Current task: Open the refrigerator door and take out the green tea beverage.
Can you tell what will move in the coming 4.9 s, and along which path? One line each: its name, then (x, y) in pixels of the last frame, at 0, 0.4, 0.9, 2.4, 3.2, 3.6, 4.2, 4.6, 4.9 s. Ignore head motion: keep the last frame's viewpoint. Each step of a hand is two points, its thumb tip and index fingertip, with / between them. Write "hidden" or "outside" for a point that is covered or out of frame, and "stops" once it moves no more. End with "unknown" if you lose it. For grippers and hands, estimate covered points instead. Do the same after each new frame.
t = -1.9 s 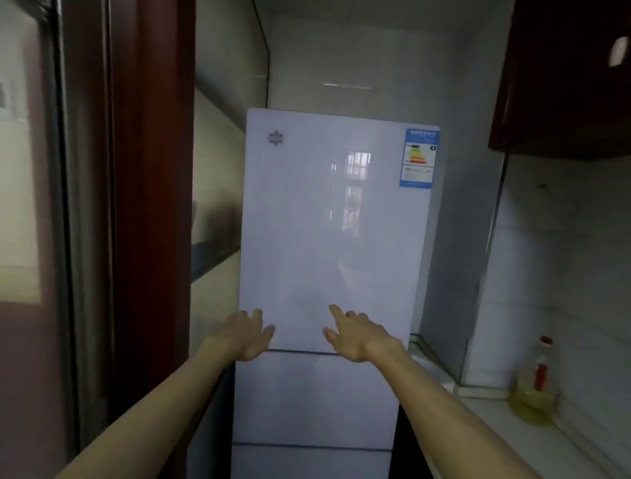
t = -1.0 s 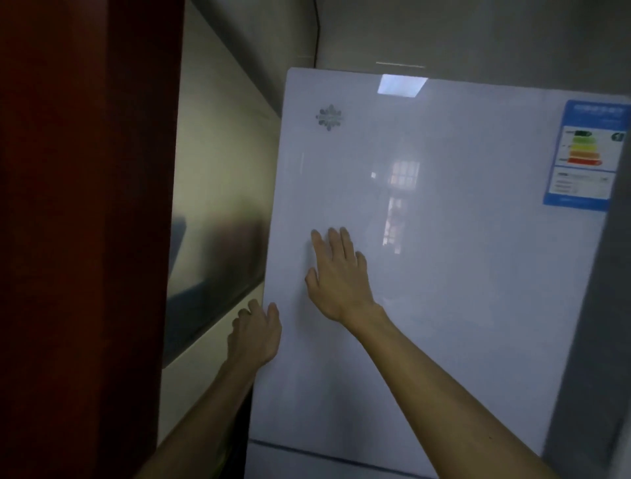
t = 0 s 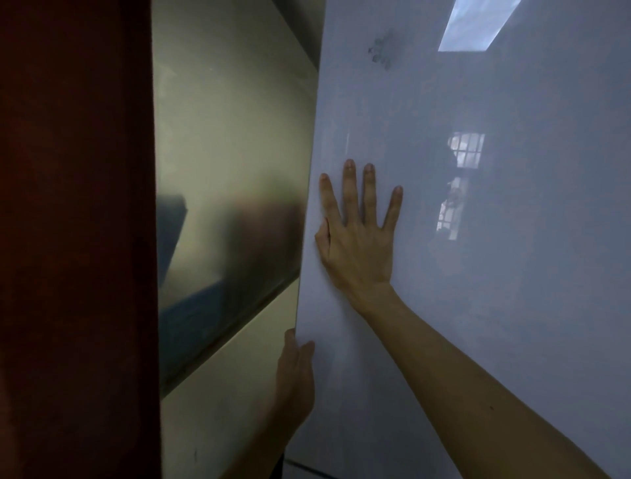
white upper refrigerator door: (478, 262) (486, 263) (493, 265) hidden hidden hidden hidden hidden hidden
left hand: (307, 337)/(301, 331) (305, 339)/(301, 331) (312, 346)/(306, 344) unknown

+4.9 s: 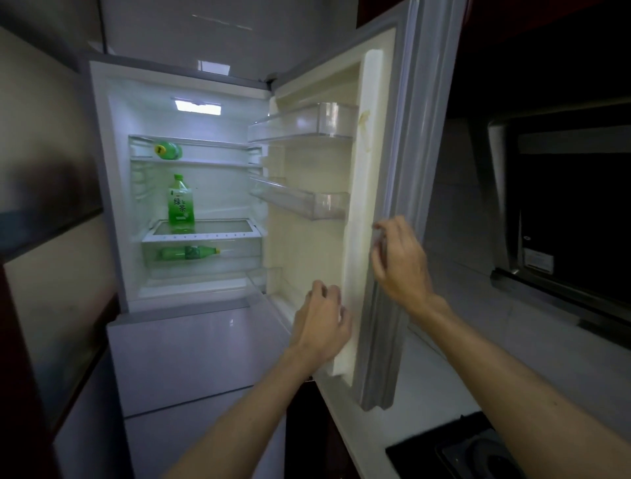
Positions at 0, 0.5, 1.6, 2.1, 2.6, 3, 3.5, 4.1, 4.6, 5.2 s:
white upper refrigerator door: (330, 205) (358, 209) stops
left hand: (344, 305)/(337, 300) (179, 287)/(161, 266) (152, 273)/(141, 267) (159, 243)/(145, 240) (177, 228)/(166, 228) (178, 217)/(169, 214) (181, 213)/(171, 210) (180, 215)/(174, 203) (173, 212)/(179, 203) (158, 207)/(173, 208)
right hand: (380, 244)/(375, 228) (229, 277)/(233, 256) (186, 267)/(199, 252) (191, 240)/(199, 228) (198, 226)/(206, 219) (195, 214)/(203, 206) (181, 191)/(194, 179) (171, 193)/(185, 180) (173, 194)/(186, 178) (171, 190)/(185, 173)

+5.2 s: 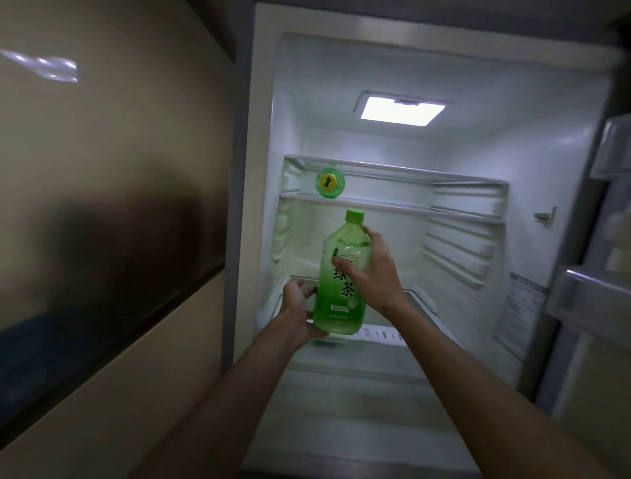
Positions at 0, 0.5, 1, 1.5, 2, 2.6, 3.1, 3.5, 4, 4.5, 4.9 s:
large green tea bottle: (343, 277) (352, 309) (308, 384) outside hidden hidden hidden hidden hidden hidden hidden
green bottle cap: (355, 215) (370, 231) (328, 277) (319, 366) hidden hidden hidden hidden hidden hidden hidden
left hand: (304, 282)/(328, 288) (304, 308)/(331, 322) (245, 392)/(280, 406) outside unknown
right hand: (333, 258)/(359, 225) (341, 282)/(375, 238) (290, 355)/(338, 277) outside/(343, 348) unknown

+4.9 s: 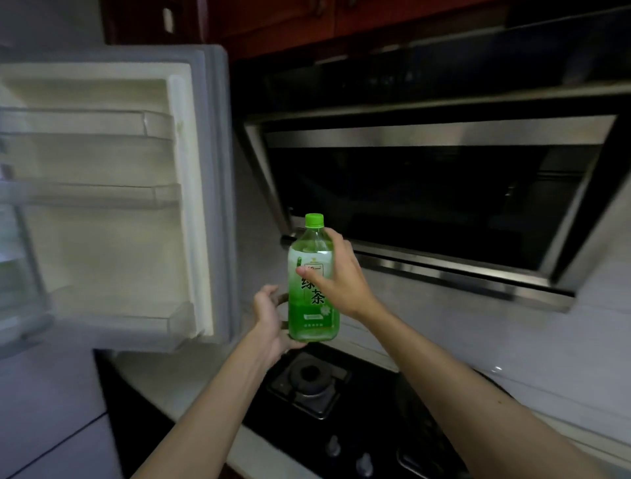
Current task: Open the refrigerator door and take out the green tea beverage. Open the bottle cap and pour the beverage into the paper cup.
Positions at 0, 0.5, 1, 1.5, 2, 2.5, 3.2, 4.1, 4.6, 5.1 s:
large green tea bottle: (314, 283) (462, 329) outside outside outside outside outside outside outside outside
green bottle cap: (314, 220) (476, 261) outside outside outside outside outside outside stops
left hand: (281, 287)/(300, 295) (418, 323)/(441, 336) outside outside outside outside outside outside outside outside
right hand: (299, 267)/(321, 225) (447, 308)/(480, 270) outside outside outside outside outside outside outside outside

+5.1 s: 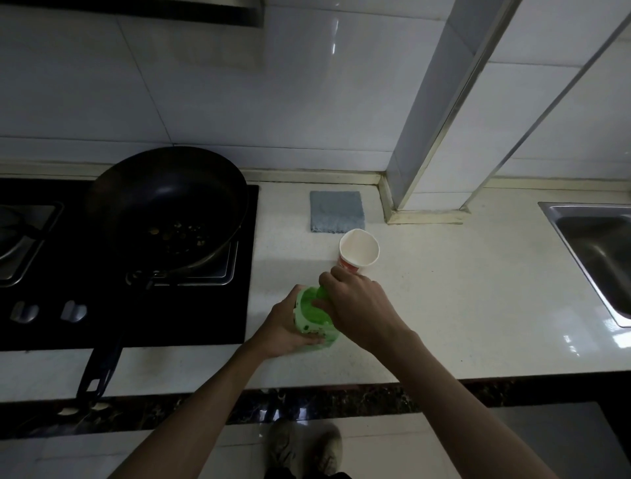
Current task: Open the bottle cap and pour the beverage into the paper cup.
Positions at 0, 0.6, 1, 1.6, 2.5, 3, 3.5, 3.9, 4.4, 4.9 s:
large green tea bottle: (315, 316) (315, 316) (315, 316) (316, 316) (320, 314) (320, 313) (319, 313) (319, 291) (313, 253) (310, 252)
green bottle cap: (322, 293) (324, 291) (321, 293) (348, 311) (377, 330) stops
left hand: (329, 339)/(318, 296) (329, 339)/(318, 295) (328, 339)/(318, 291) (330, 340)/(317, 291) (328, 342)/(314, 299) (328, 340)/(315, 296) (324, 345)/(312, 299) (324, 324)/(308, 284) (305, 286)/(291, 243) (298, 282)/(281, 238)
right hand: (311, 297)/(318, 278) (306, 286)/(323, 276) (294, 306)/(299, 260) (325, 303)/(303, 277) (371, 333)/(382, 336) (370, 340)/(381, 322) (318, 331)/(338, 286) (328, 302)/(347, 265) (321, 264)/(344, 234) (315, 258)/(334, 236)

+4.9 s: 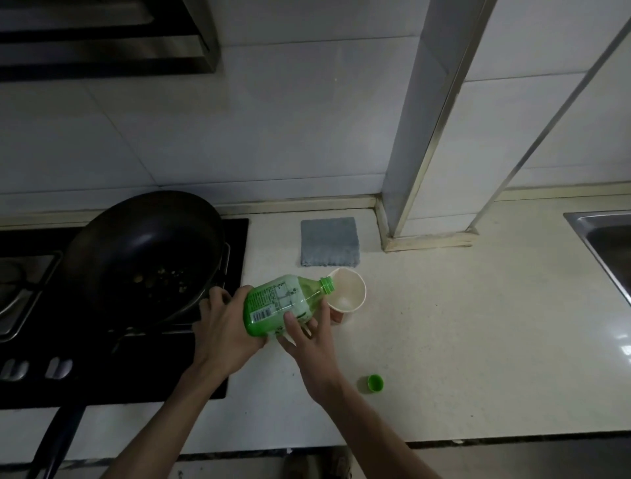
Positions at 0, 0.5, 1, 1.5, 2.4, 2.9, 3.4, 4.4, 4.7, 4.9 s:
large green tea bottle: (280, 305) (282, 304) (279, 304) (277, 303) (255, 323) (270, 341) (279, 351) (286, 347) stops
green bottle cap: (375, 383) (375, 383) (375, 383) (375, 383) (375, 383) (375, 383) (375, 383) (375, 384) (371, 372) (335, 332)
left hand: (270, 338)/(252, 289) (271, 334)/(252, 286) (268, 333)/(248, 287) (265, 331)/(246, 283) (261, 361)/(234, 320) (269, 368)/(257, 339) (291, 382)/(275, 339) (292, 385)/(278, 334) stops
right hand: (280, 316)/(304, 287) (283, 315)/(303, 287) (282, 314)/(300, 288) (281, 313)/(297, 290) (250, 336)/(275, 297) unknown

